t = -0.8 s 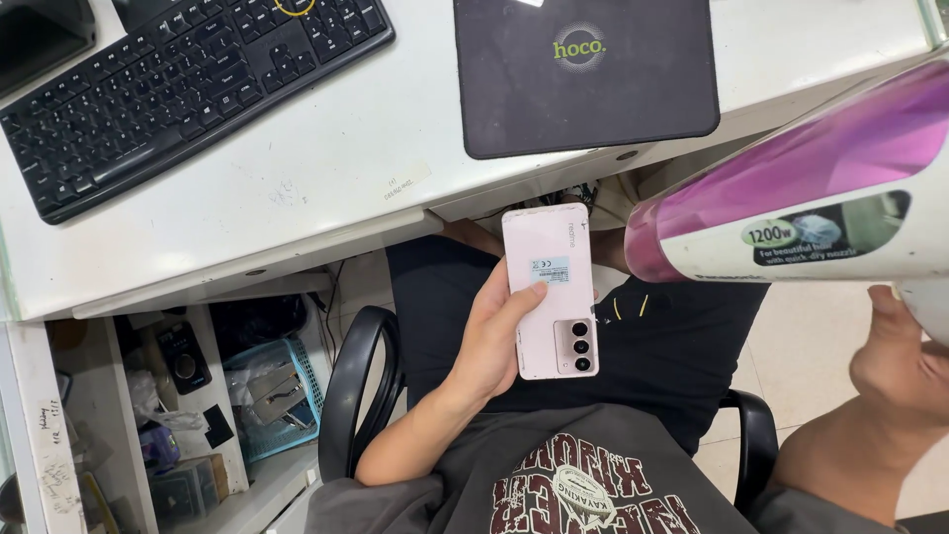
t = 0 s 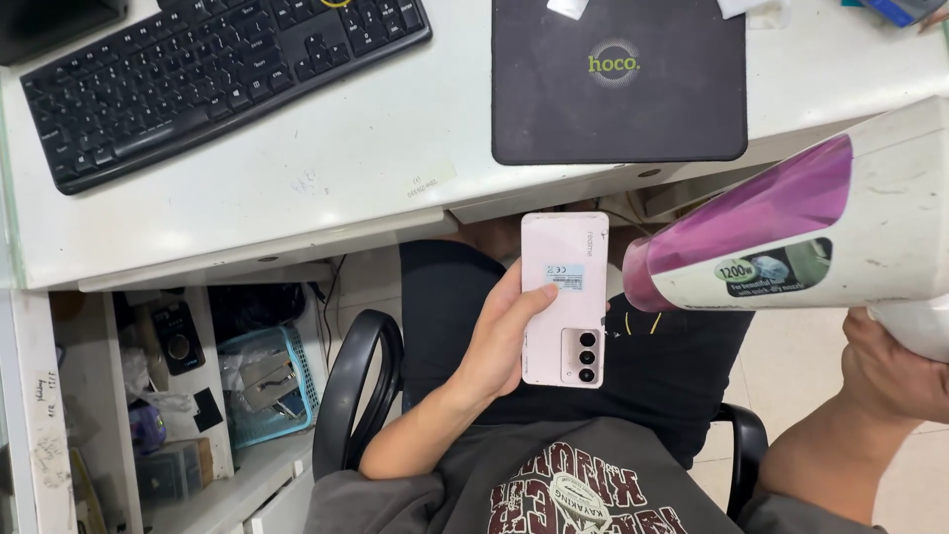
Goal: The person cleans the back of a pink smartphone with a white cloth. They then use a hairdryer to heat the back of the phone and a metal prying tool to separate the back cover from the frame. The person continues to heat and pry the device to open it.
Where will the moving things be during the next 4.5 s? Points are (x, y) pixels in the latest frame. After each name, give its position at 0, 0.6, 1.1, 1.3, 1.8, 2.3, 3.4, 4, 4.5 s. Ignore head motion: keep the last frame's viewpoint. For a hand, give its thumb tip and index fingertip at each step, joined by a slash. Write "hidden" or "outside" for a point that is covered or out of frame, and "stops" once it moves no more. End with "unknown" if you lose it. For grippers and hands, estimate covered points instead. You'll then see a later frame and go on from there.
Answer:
pink smartphone: (564, 298) (560, 281) (555, 274) (558, 277) (550, 296) (553, 301) (556, 314) (559, 314) (558, 303)
white and purple hairdryer: (823, 223) (835, 257) (822, 245) (816, 246) (814, 230) (798, 221) (775, 210) (770, 209) (762, 222)
thin metal prying tool: (638, 322) (625, 304) (620, 297) (622, 303) (629, 327) (627, 333) (624, 342) (630, 342) (630, 325)
left hand: (551, 289)/(571, 251) (560, 282)/(559, 236) (561, 274)/(557, 231) (562, 275)/(559, 229) (594, 300)/(519, 207) (588, 292)/(523, 214) (584, 289)/(537, 236) (585, 291)/(523, 239) (584, 281)/(521, 214)
right hand: (865, 292)/(886, 281) (864, 282)/(895, 273) (857, 278)/(895, 270) (852, 277)/(893, 269) (842, 278)/(887, 271) (833, 280)/(882, 273) (816, 274)/(921, 254) (818, 271)/(918, 250) (811, 282)/(922, 260)

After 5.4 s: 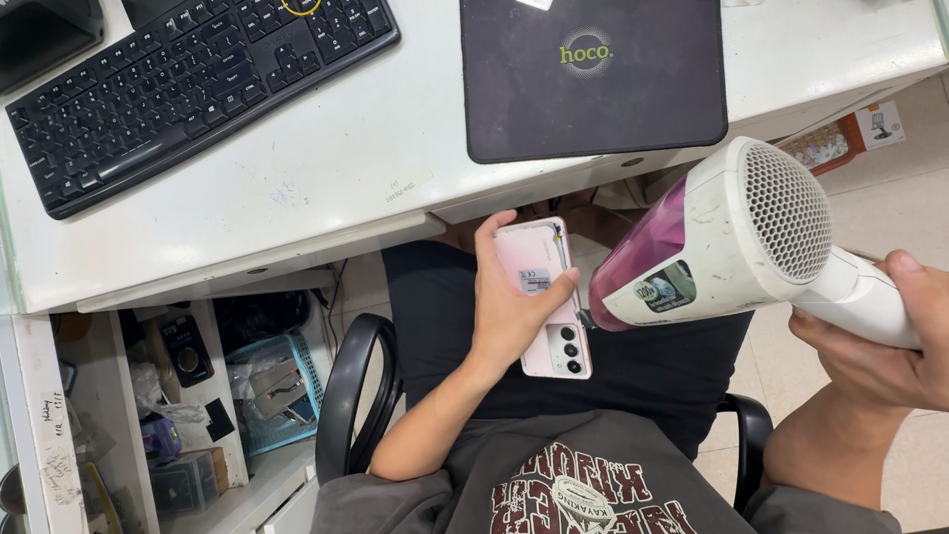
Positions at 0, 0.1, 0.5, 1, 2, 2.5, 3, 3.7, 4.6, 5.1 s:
white and purple hairdryer: (727, 240) (729, 234) (719, 227) (715, 228) (728, 225) (731, 222) (738, 216) (731, 226) (730, 251) (750, 244)
thin metal prying tool: (589, 319) (592, 319) (591, 311) (585, 309) (591, 311) (609, 315) (615, 318) (606, 319) (584, 306) (587, 304)
left hand: (573, 276)/(513, 212) (575, 279)/(508, 210) (576, 269)/(528, 207) (570, 266)/(523, 212) (569, 269)/(520, 211) (568, 273)/(520, 211) (569, 277)/(506, 226) (573, 275)/(509, 228) (559, 264)/(493, 216) (559, 266)/(496, 212)
right hand: (793, 289)/(896, 255) (795, 285)/(897, 253) (793, 278)/(883, 248) (792, 280)/(876, 250) (795, 283)/(893, 253) (796, 280)/(893, 251) (801, 273)/(902, 250) (796, 284)/(896, 254) (800, 305)/(907, 268) (814, 296)/(903, 277)

